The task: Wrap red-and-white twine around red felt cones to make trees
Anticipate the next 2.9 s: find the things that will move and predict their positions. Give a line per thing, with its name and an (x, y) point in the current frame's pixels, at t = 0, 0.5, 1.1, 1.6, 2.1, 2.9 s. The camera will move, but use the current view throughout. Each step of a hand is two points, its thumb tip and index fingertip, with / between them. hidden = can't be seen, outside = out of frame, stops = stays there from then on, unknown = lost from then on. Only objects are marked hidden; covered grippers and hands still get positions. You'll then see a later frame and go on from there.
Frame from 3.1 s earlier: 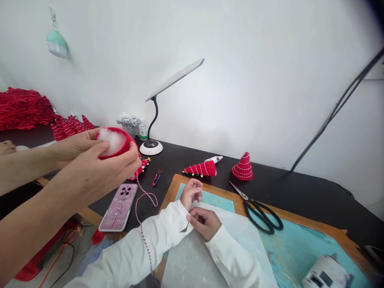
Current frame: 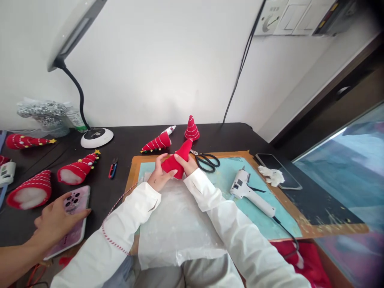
red felt cone with white stuffing: (176, 162) (180, 156) (181, 156) (172, 158) (162, 164) (175, 161)
left hand: (176, 170)/(167, 155) (167, 162)/(155, 152) (171, 162)/(169, 159) (172, 165)/(165, 152) (149, 157)/(171, 164) (157, 152)/(174, 164)

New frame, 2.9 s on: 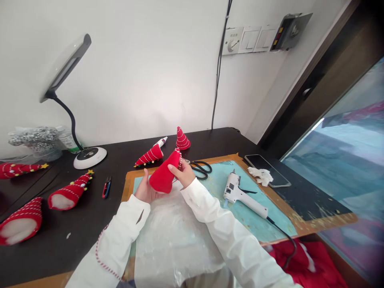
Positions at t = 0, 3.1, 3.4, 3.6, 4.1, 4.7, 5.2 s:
red felt cone with white stuffing: (166, 174) (221, 126) (160, 174) (158, 179) (153, 178) (156, 182) (163, 179)
red-and-white twine: (98, 244) (171, 223) (178, 238) (178, 238) (179, 233) stops
left hand: (147, 167)/(166, 176) (82, 269)/(90, 245) (150, 194)/(140, 162) (163, 185)/(157, 172) (157, 180)/(150, 174) (150, 182)/(158, 176) (151, 178)/(147, 170)
right hand: (168, 165)/(169, 161) (243, 110)/(225, 126) (165, 155)/(167, 158) (157, 172)/(163, 166) (164, 167)/(168, 170) (162, 169)/(163, 172) (161, 173)/(160, 171)

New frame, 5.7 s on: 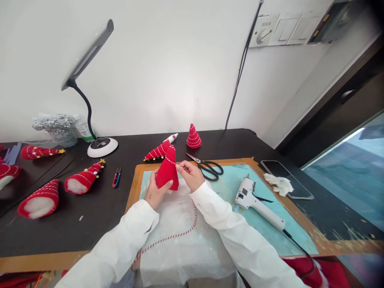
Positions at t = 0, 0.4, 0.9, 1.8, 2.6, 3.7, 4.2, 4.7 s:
red-and-white twine: (185, 232) (185, 232) (185, 232) (179, 229) (166, 215) (160, 222) (165, 217) (164, 216)
left hand: (171, 179)/(162, 170) (170, 180)/(159, 168) (166, 176)/(164, 169) (177, 189)/(162, 165) (171, 182)/(165, 174) (162, 178)/(175, 178) (177, 183)/(165, 164) (168, 179)/(158, 169)
right hand: (176, 165)/(178, 170) (180, 161)/(175, 163) (179, 161)/(176, 162) (173, 168)/(177, 163) (182, 163)/(182, 159) (176, 174)/(173, 168) (172, 169)/(175, 162) (176, 167)/(181, 162)

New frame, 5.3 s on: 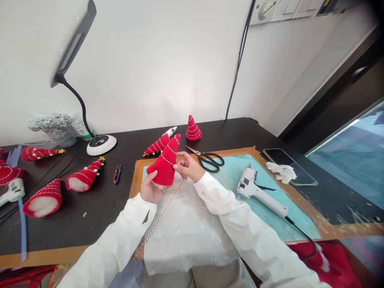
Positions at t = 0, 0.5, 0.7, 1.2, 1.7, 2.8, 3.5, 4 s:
left hand: (158, 170)/(165, 166) (157, 166)/(172, 176) (155, 167)/(170, 172) (157, 169)/(174, 172) (161, 169)/(154, 158) (153, 162)/(158, 159) (150, 164)/(161, 162) unknown
right hand: (173, 165)/(175, 157) (171, 180)/(169, 159) (172, 175)/(170, 157) (174, 169)/(167, 159) stops

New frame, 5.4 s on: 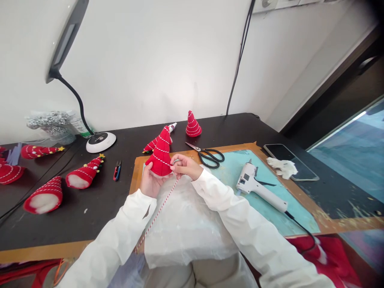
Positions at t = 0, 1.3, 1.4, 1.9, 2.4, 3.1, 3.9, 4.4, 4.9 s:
red felt cone with white stuffing: (161, 154) (157, 156) (156, 156) (145, 152) (142, 152) (152, 155) hidden hidden (162, 156)
red-and-white twine: (160, 210) (156, 213) (155, 214) (160, 219) (160, 211) (159, 210) (157, 211) (156, 213) (159, 208)
left hand: (154, 161)/(165, 158) (148, 161)/(159, 154) (147, 160)/(157, 153) (137, 158)/(145, 150) (138, 159)/(150, 153) (147, 162)/(159, 159) unknown
right hand: (170, 168)/(173, 164) (161, 175)/(164, 175) (162, 177)/(165, 177) (163, 180)/(163, 187) (170, 165)/(172, 170) (173, 162)/(176, 164) (165, 175)/(162, 160) (166, 179)/(161, 159) (167, 171)/(166, 161)

